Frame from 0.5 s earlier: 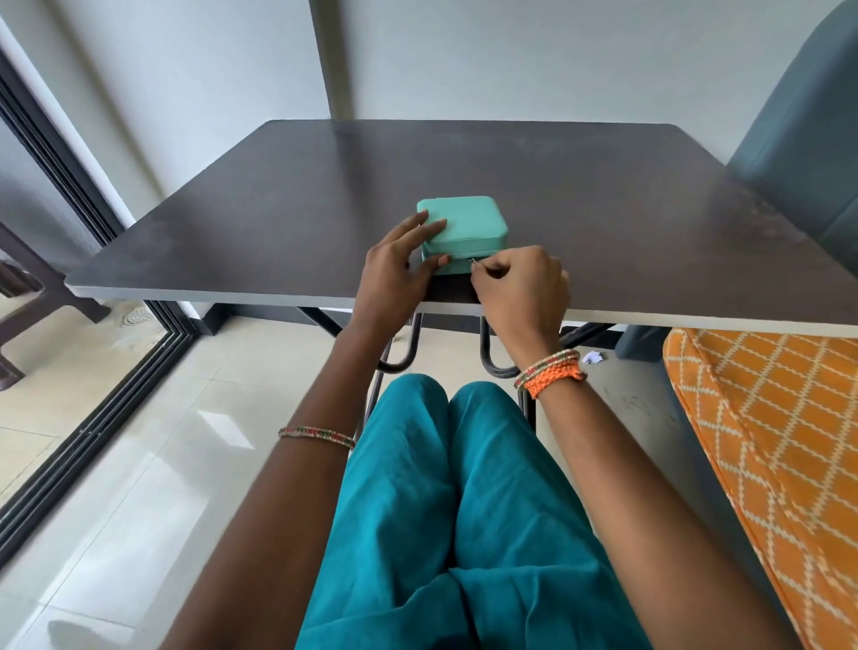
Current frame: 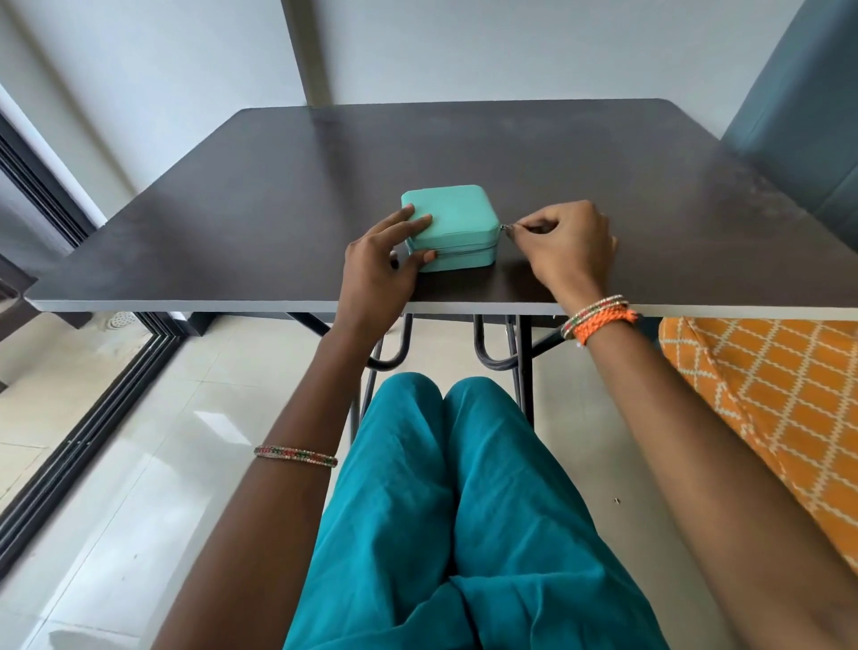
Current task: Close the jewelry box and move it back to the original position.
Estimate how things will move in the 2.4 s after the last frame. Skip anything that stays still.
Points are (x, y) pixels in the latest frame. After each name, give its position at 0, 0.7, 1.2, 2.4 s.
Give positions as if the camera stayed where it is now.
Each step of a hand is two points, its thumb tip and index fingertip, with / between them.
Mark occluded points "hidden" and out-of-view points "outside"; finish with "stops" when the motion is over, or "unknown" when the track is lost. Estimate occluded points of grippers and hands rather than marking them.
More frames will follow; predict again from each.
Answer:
mint green jewelry box: (452, 225) (452, 225) (450, 227) (329, 108)
left hand: (427, 251)/(422, 214) (419, 251)/(426, 218) (423, 253)/(428, 215) (297, 113)/(308, 120)
right hand: (514, 217)/(518, 220) (456, 199)/(460, 195) (475, 205)/(466, 184) (367, 128)/(358, 120)

